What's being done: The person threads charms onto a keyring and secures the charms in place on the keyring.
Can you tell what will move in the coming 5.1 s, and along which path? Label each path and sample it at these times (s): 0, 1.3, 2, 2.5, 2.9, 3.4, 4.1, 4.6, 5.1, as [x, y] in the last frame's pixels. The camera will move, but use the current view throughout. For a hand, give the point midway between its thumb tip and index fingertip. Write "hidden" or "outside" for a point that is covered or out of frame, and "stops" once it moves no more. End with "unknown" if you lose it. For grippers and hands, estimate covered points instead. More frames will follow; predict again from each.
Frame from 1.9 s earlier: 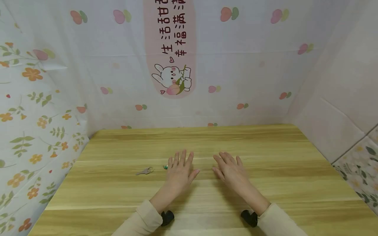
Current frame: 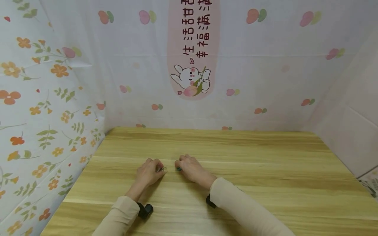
metal key on a keyring: [161, 170] [183, 173] [197, 176] stops
small green charm: [179, 169] hidden [207, 172] stops
left hand: [165, 172] [183, 173] [197, 176] stops
right hand: [180, 171] [190, 171] [201, 173] [200, 173] [200, 173] stops

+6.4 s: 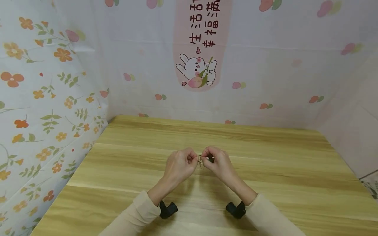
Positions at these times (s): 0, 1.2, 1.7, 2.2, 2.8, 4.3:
small green charm: [211, 159] [213, 161] [214, 160] [216, 159] [217, 160] [220, 159]
left hand: [197, 161] [201, 163] [202, 159] [204, 161] [205, 161] [206, 158]
right hand: [204, 160] [207, 161] [207, 157] [209, 159] [210, 162] [213, 160]

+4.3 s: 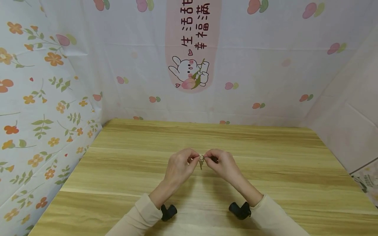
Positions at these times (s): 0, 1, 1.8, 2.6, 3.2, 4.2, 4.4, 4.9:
metal key on a keyring: [201, 161] [201, 164] [204, 161] [202, 164] [204, 163] [202, 162] [203, 166] [211, 178]
small green charm: [214, 159] [214, 161] [215, 160] [215, 160] [215, 161] [215, 159] [209, 164] [220, 180]
left hand: [200, 158] [201, 160] [204, 159] [204, 160] [204, 161] [204, 159] [205, 162] [213, 179]
right hand: [207, 160] [208, 162] [209, 161] [209, 160] [211, 161] [208, 160] [210, 166] [221, 183]

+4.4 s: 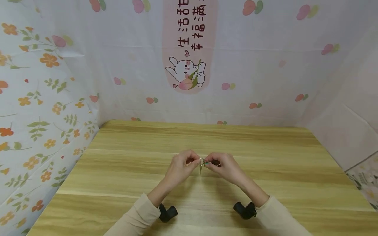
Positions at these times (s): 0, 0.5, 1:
metal key on a keyring: [201, 166] [209, 178] [209, 195]
small green charm: [207, 164] [218, 179] [221, 194]
left hand: [202, 162] [210, 179] [212, 194]
right hand: [207, 165] [219, 182] [223, 197]

